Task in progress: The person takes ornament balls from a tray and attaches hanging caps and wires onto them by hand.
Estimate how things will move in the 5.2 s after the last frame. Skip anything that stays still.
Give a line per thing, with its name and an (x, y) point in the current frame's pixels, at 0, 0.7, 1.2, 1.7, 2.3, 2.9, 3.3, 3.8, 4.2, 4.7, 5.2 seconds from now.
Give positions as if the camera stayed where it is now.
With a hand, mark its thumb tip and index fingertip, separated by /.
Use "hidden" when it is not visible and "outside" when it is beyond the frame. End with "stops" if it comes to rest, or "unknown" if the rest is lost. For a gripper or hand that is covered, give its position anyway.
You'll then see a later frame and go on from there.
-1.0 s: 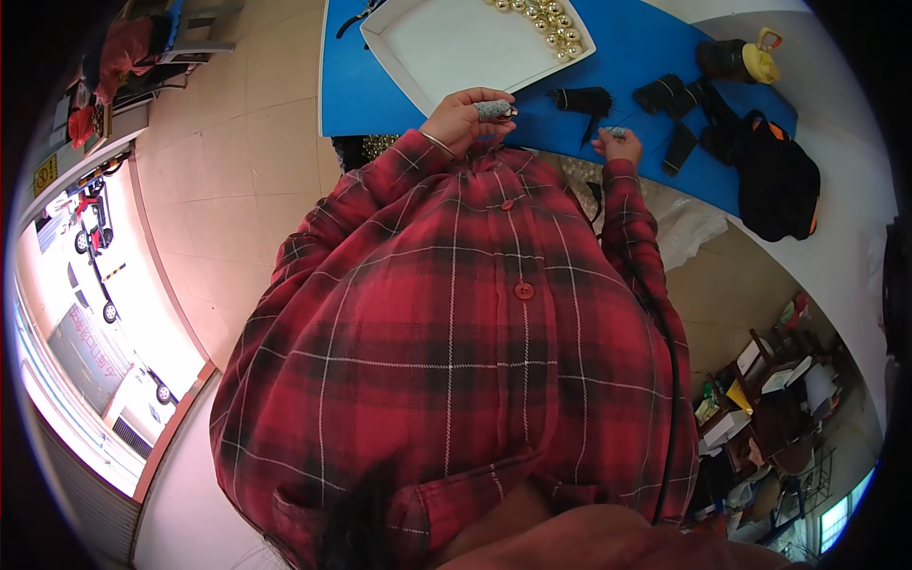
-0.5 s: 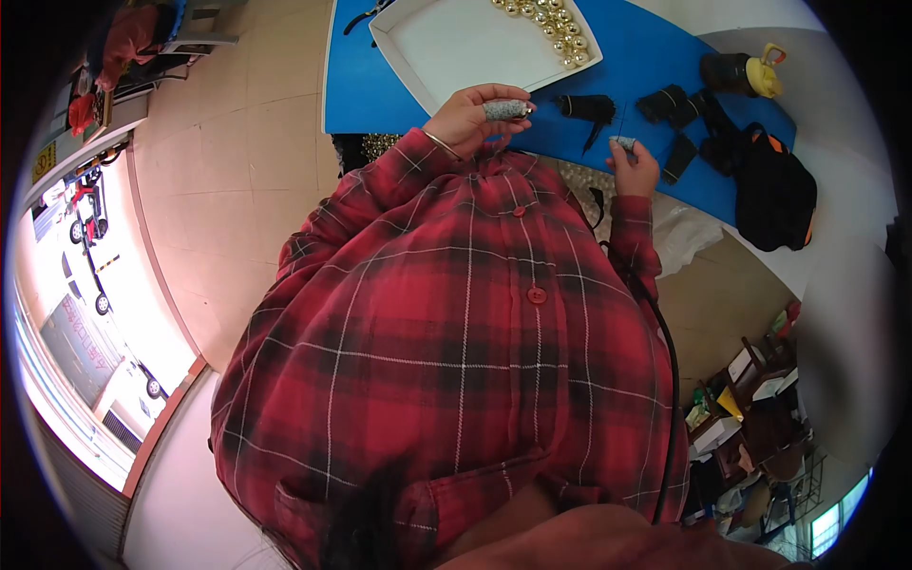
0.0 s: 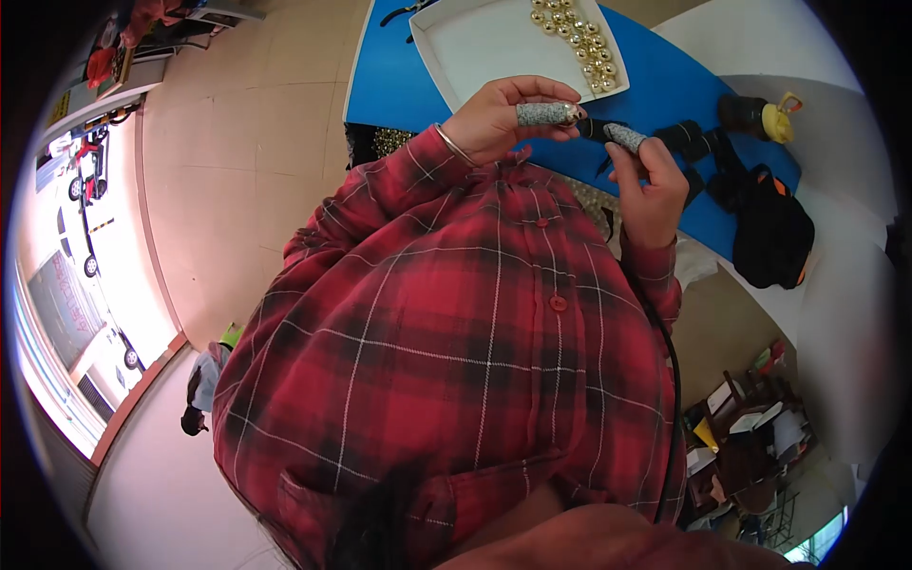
gold ornament ball: (573, 114) (562, 112) (559, 105) (557, 107) (555, 109) (556, 111) (552, 102) (539, 95) (542, 94) (556, 107) (543, 114)
black hanging thread loop: (604, 133) (575, 124) (582, 123) (580, 122) (571, 122) (565, 120) (559, 116) (562, 113) (559, 112) (562, 121) (564, 119)
right hand: (612, 151)/(616, 147) (590, 143)/(599, 147) (604, 130)/(595, 135) (601, 127)/(590, 132) (586, 131)/(579, 131) (575, 131)/(574, 131) (566, 125)/(562, 122) (574, 108)/(565, 115) (568, 112)/(562, 115) (572, 127)/(575, 128) (580, 134)/(578, 124)

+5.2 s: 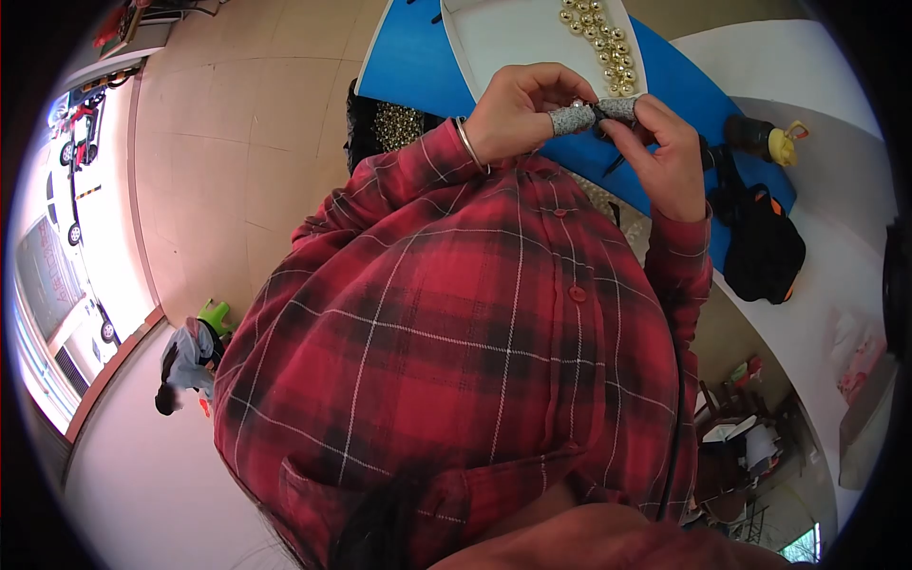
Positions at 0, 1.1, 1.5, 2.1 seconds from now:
gold ornament ball: (579, 105) (581, 94) (584, 94) (587, 85)
left hand: (580, 125)/(592, 103) (586, 111)/(594, 89) (586, 111)/(594, 89) (583, 104)/(592, 80)
right hand: (612, 131)/(611, 121) (611, 117)/(613, 105) (614, 114)/(616, 101) (604, 109)/(608, 105)

